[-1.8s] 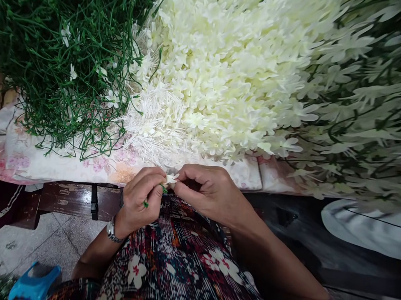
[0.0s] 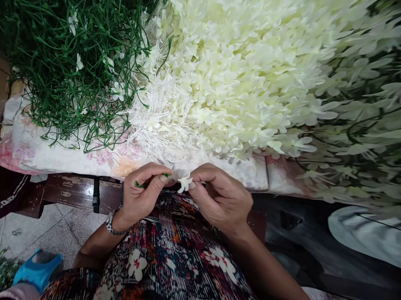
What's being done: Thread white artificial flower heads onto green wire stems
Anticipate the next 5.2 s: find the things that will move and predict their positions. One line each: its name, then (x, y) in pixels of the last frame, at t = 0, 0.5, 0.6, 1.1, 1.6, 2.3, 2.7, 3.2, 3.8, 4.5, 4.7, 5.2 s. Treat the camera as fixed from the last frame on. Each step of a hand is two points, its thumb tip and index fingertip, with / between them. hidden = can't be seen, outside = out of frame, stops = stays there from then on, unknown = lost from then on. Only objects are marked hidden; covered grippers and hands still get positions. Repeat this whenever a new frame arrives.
green wire stem: (152, 180) (163, 191) (164, 191) (169, 190) (170, 188) (171, 187) (168, 184) (170, 185) (172, 186) (158, 187) (162, 189) (173, 188)
white flower head: (185, 183) (183, 186) (182, 185) (183, 183) (182, 180) (180, 176) (180, 177) (182, 178) (181, 177) (182, 190) (176, 202) (188, 205)
left hand: (167, 178)/(175, 175) (169, 184)/(180, 178) (168, 185)/(179, 177) (169, 181)/(179, 175) (172, 178)/(178, 180) (173, 175)/(175, 184) (174, 177)/(179, 178) (174, 179)/(180, 180) (175, 177)/(178, 181) (165, 173)/(177, 167) (168, 175)/(183, 171) (186, 172)/(197, 169)
right hand: (190, 184)/(189, 186) (191, 189)/(189, 189) (190, 188)/(188, 189) (189, 185)/(186, 185) (185, 181)/(184, 181) (184, 179)/(182, 179) (188, 182)/(184, 178) (189, 183)/(188, 181) (188, 179)/(186, 181) (196, 189)/(193, 181) (225, 158)/(224, 154) (229, 148)/(226, 149)

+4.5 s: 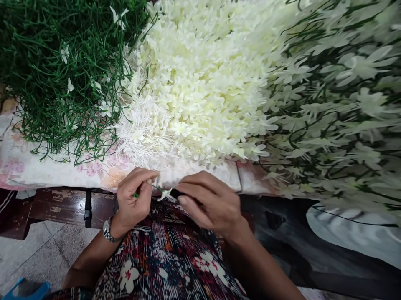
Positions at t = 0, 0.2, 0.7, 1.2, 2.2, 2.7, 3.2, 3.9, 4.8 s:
green wire stem: (145, 195) (149, 196) (158, 195) (158, 199) (135, 189) (129, 190) (133, 188) (167, 192) (157, 191)
white flower head: (166, 196) (161, 207) (171, 210) (167, 225) (143, 211) (134, 210) (139, 210) (183, 221) (172, 219)
white flower head: hidden hidden hidden (181, 184) (159, 176) (155, 180) (156, 178) (185, 188) (183, 180)
left hand: (151, 181)/(161, 175) (154, 183)/(166, 178) (169, 180)/(177, 176) (178, 185)/(183, 185) (157, 177)/(154, 182) (154, 180)/(152, 180) (156, 178)/(155, 179) (179, 185)/(182, 190) (184, 181)/(182, 188)
right hand: (180, 194)/(176, 187) (201, 166)/(199, 163) (204, 157)/(202, 158) (185, 183)/(184, 184) (184, 163)/(180, 167) (190, 170)/(183, 173) (202, 170)/(193, 165) (198, 173)/(190, 169) (188, 181)/(190, 178)

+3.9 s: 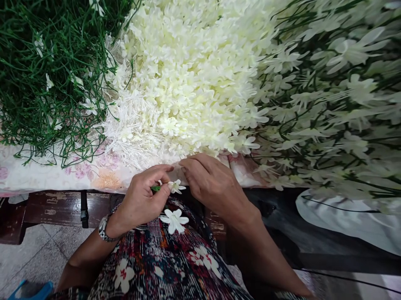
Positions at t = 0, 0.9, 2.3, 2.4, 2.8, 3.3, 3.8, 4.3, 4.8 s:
green wire stem: (158, 193) (147, 192) (140, 198) (142, 200) (158, 198) (161, 204) (155, 200) (159, 201) (159, 199)
white flower head: (174, 221) (162, 221) (151, 227) (153, 229) (182, 212) (179, 243) (152, 236) (153, 233) (155, 229)
white flower head: (176, 187) (173, 180) (166, 191) (166, 193) (186, 194) (176, 200) (179, 199) (172, 202) (170, 199)
left hand: (170, 184)/(173, 190) (174, 181)/(172, 187) (165, 188)/(165, 193) (164, 189)/(165, 194) (161, 192)/(170, 192) (167, 195)/(175, 190) (161, 192)/(169, 192) stops
right hand: (189, 171)/(181, 167) (178, 181)/(179, 178) (172, 192)/(167, 179) (172, 194)/(164, 186) (187, 192)/(184, 192) (179, 200)/(176, 198) (184, 196)/(180, 195) (177, 202)/(173, 201) (178, 199)/(173, 198)

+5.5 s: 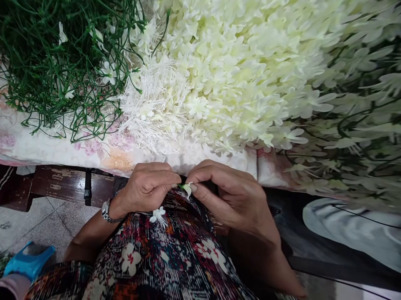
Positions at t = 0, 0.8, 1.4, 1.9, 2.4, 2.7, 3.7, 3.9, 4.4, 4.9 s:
green wire stem: (173, 190) (172, 185) (170, 183) (167, 181) (169, 179) (167, 179) (153, 181) (156, 182) (164, 183) (166, 182)
white flower head: (159, 216) (164, 215) (164, 214) (150, 219) (155, 219) (156, 217) (132, 218) (134, 220) (145, 217) (153, 218)
white flower head: (187, 189) (183, 184) (180, 181) (182, 175) (182, 173) (179, 172) (172, 173) (178, 174) stops
left hand: (176, 181)/(183, 187) (176, 178)/(183, 183) (175, 177)/(180, 182) (173, 172)/(178, 177) (174, 171)/(181, 174) (171, 171)/(179, 173) (171, 171)/(170, 169) (177, 174)/(176, 177) (175, 175)/(173, 187) (173, 173)/(172, 187)
right hand: (192, 186)/(190, 188) (189, 186)/(185, 185) (183, 182)/(182, 181) (188, 180)/(189, 175) (188, 175)/(186, 174) (185, 173)/(181, 173) (197, 177)/(195, 169) (190, 182)/(187, 174) (186, 178)/(180, 178) (184, 178)/(177, 178)

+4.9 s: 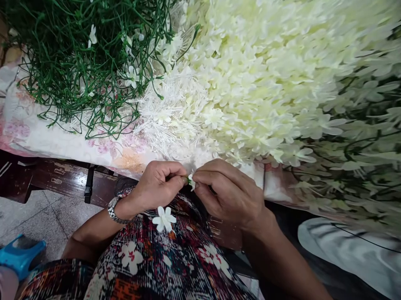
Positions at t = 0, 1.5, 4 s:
green wire stem: (179, 185) (188, 181) hidden
white flower head: (164, 219) (184, 203) hidden
white flower head: (191, 182) (197, 176) hidden
left hand: (187, 178)/(186, 191) (191, 176)/(197, 181) (162, 158)/(170, 151)
right hand: (197, 183)/(191, 183) (201, 178)/(200, 179) unknown

